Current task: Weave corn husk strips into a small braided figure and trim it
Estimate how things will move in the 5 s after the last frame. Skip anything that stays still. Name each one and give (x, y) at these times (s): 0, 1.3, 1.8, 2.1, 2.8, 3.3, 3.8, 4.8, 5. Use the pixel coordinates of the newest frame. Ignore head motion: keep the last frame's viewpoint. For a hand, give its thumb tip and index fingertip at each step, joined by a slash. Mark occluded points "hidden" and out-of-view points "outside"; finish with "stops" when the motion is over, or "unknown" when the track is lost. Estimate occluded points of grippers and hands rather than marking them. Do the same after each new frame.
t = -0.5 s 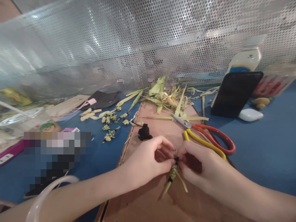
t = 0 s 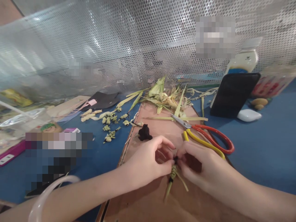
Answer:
braided corn husk figure with black thread: (174, 171) (174, 173) (172, 171) (172, 173) (168, 170) (171, 175) (172, 175) (173, 176) (175, 178)
left hand: (172, 164)/(174, 151) (172, 166)/(176, 152) (168, 164)/(175, 159) (167, 165)/(174, 163) (169, 160)/(169, 161) (171, 167)/(171, 167) (167, 166)/(169, 168) (167, 168)/(167, 168) (170, 168)/(170, 167)
right hand: (185, 163)/(184, 167) (184, 163)/(187, 166) (185, 162)/(188, 167) (178, 162)/(182, 166) (181, 161)/(176, 167) (182, 168)/(178, 173) (182, 170)/(177, 176) (183, 163)/(179, 170) (181, 163)/(180, 169)

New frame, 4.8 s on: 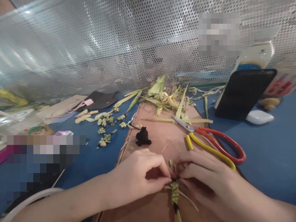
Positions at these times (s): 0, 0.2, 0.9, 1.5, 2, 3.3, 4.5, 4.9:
braided corn husk figure with black thread: (175, 192) (178, 196) (171, 184) (169, 185) (169, 187) (167, 180) stops
left hand: (169, 182)/(168, 182) (172, 182)/(171, 181) (164, 173)/(171, 172) (164, 174)/(171, 174) (165, 173)/(170, 173) (166, 164)/(163, 171) (168, 168)/(165, 173) (162, 166)/(164, 170)
right hand: (187, 176)/(183, 184) (185, 177)/(183, 184) (188, 174)/(179, 177) (186, 176)/(185, 183) (184, 176)/(177, 168) (190, 173)/(189, 184) (187, 172)/(185, 183) (183, 170)/(185, 181)

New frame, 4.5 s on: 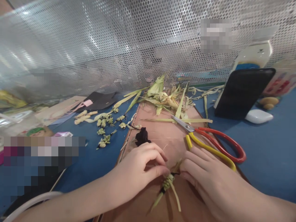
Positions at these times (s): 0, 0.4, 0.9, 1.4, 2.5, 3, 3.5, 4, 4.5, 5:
braided corn husk figure with black thread: (167, 182) (166, 180) (166, 180) (167, 183) (178, 198) (179, 198) (178, 190) (183, 191) (187, 195) (176, 181)
left hand: (168, 169)/(165, 174) (161, 167)/(164, 171) (164, 161)/(170, 167) (167, 172)/(166, 175) (171, 185)/(173, 183) (174, 191)/(170, 187) (174, 178)/(177, 179) (179, 181)/(181, 180) (181, 189)/(187, 188) (176, 166)/(170, 161)
right hand: (187, 173)/(185, 183) (183, 171)/(186, 181) (184, 170)/(185, 180) (184, 172)/(185, 181) (183, 174)/(185, 181) (192, 177)/(197, 191) (183, 172)/(183, 184) (179, 166)/(181, 179) (183, 167)/(187, 179) (190, 165)/(185, 168)

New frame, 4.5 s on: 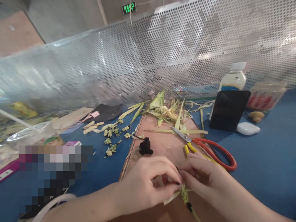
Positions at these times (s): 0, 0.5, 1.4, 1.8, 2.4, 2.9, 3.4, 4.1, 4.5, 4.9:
braided corn husk figure with black thread: (185, 195) (176, 183) (172, 181) (175, 181) (174, 181) (174, 182) (175, 182) (174, 181) (175, 177) (175, 174)
left hand: (179, 188)/(184, 188) (175, 169)/(170, 166) (175, 167)/(177, 166) (178, 171)/(180, 167) (176, 167)/(178, 168) (175, 171)/(175, 171) (174, 170)/(173, 171) (172, 166)/(172, 165) (170, 164)/(177, 164) (174, 166)/(179, 165)
right hand: (181, 172)/(185, 183) (187, 169)/(182, 172) (184, 171)/(181, 175) (183, 168)/(184, 175) (184, 169)/(182, 170) (182, 171)/(179, 172) (183, 169)/(184, 176) (182, 168)/(181, 174) (180, 163)/(181, 171) (179, 162)/(180, 169)

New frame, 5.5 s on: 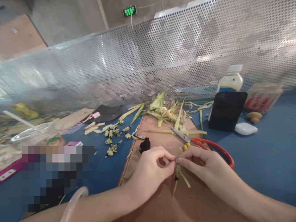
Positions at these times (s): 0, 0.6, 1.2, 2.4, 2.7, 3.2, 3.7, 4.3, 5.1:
braided corn husk figure with black thread: (178, 171) (177, 178) (177, 184) (176, 181) stops
left hand: (174, 163)/(176, 164) (176, 169)/(177, 168) (178, 172)/(178, 172) stops
right hand: (179, 158)/(179, 165) (183, 162)/(184, 171) (185, 169)/(185, 173) (182, 168)/(184, 173) (184, 170)/(184, 174) (183, 170)/(186, 175) (183, 170)/(185, 175) (184, 166)/(176, 168) (186, 172)/(184, 175)

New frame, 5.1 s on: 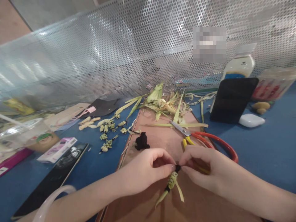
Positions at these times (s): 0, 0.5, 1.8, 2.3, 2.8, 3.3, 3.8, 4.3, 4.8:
right hand: (185, 170)/(182, 172) (187, 168)/(186, 174) (185, 169)/(185, 175) (183, 168)/(181, 174) (183, 168)/(182, 173) (183, 167)/(181, 172) (184, 168)/(183, 174) (184, 169)/(185, 179) (182, 169)/(182, 177)

